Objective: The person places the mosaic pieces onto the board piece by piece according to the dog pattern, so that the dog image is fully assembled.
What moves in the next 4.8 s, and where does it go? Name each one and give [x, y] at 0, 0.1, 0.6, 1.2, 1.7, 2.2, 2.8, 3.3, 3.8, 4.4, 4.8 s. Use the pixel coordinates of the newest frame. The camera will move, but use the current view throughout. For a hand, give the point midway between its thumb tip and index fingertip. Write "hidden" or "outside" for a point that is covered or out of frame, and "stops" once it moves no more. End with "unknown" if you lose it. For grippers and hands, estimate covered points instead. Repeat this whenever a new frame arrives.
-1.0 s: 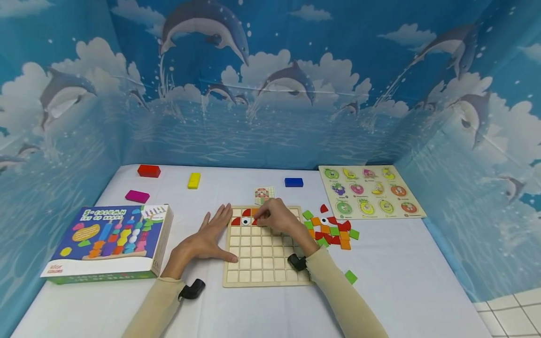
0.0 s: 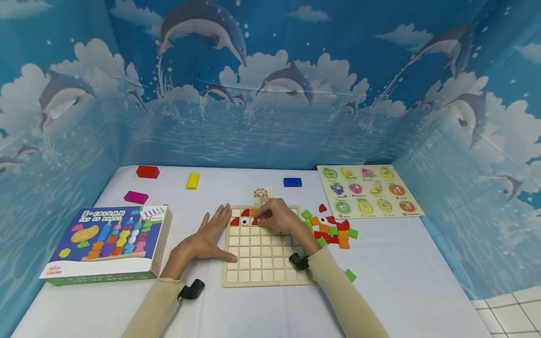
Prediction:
white eye mosaic piece: [323, 220] [323, 220] [323, 220] [323, 220] [324, 220] [320, 216] [273, 220] [265, 220] stops
right hand: [264, 222] [264, 222] [265, 221] [313, 213] [331, 219] [326, 216] [280, 216] [269, 219] [274, 215] [314, 206] [328, 206]

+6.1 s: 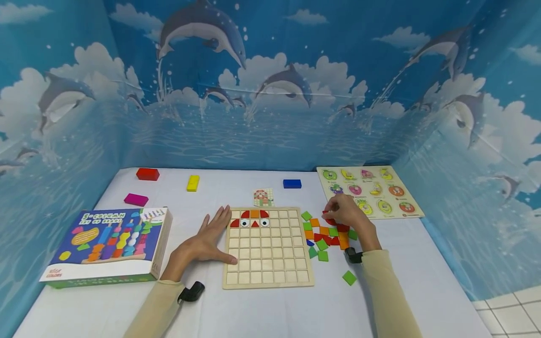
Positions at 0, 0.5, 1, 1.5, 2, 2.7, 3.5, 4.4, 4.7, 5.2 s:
red quarter-circle mosaic piece: [326, 213] [301, 217] [278, 221] stops
right hand: [332, 215] [307, 213] [284, 219] [281, 220] [278, 216] [281, 217] [325, 219] [331, 229] [326, 225] [317, 218]

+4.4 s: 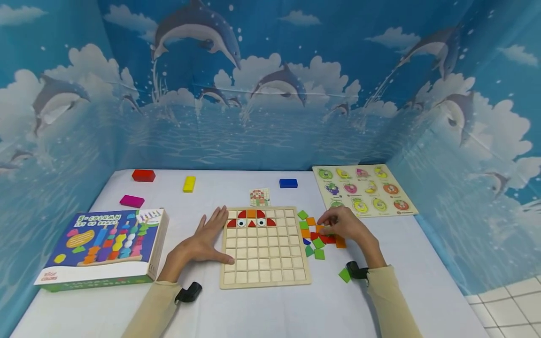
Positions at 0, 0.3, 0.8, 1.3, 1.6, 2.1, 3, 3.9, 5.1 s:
green square mosaic piece: [303, 215] [303, 215] [303, 215] [303, 214] [304, 211] [244, 230] [231, 233] stops
right hand: [327, 227] [322, 223] [313, 217] [313, 216] [313, 209] [255, 225] [241, 229] [287, 224] [331, 218]

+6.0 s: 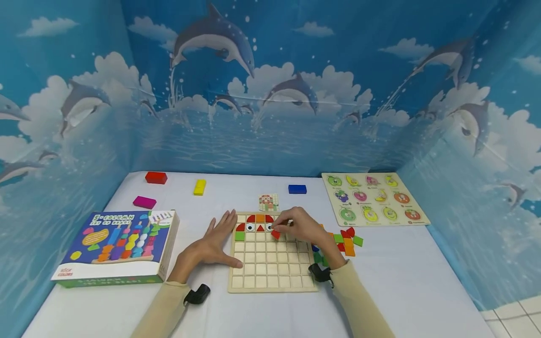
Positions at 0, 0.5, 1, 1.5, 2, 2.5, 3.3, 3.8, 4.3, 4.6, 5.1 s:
red quarter-circle mosaic piece: [276, 235] [256, 247] [254, 243] [249, 240] stops
right hand: [282, 229] [260, 236] [264, 245] [256, 243] [257, 237] stops

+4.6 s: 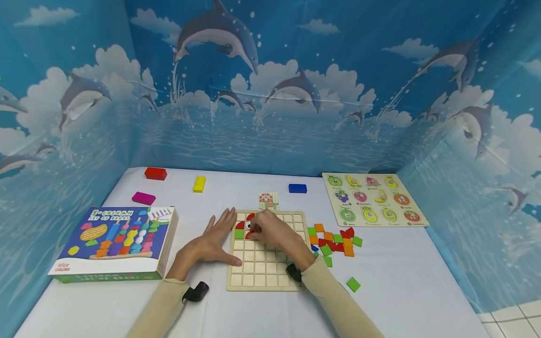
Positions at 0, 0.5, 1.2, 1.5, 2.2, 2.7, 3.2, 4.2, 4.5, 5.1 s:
red quarter-circle mosaic piece: [350, 232] [350, 232] [350, 232] [350, 232] [350, 231] [343, 229] [343, 230] [311, 228] [280, 236] [269, 236]
right hand: [257, 237] [259, 236] [335, 230] [359, 232] [360, 236] [353, 230] [353, 233] [320, 230] [290, 235] [280, 238]

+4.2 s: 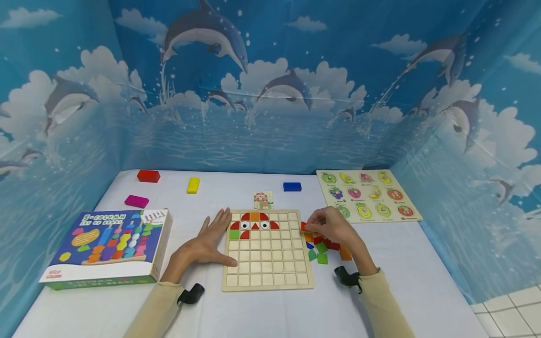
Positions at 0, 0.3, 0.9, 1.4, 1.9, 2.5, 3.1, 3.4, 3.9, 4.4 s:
red quarter-circle mosaic piece: [305, 226] [274, 234] [264, 235] stops
green square mosaic piece: [307, 229] [307, 229] [307, 229] [307, 229] [307, 229] [307, 229] [308, 229] [307, 228] [284, 233] [276, 235]
right hand: [315, 227] [284, 234] [275, 236] [284, 231] [317, 224] [315, 229] [315, 230] [312, 227] [291, 228] [283, 231]

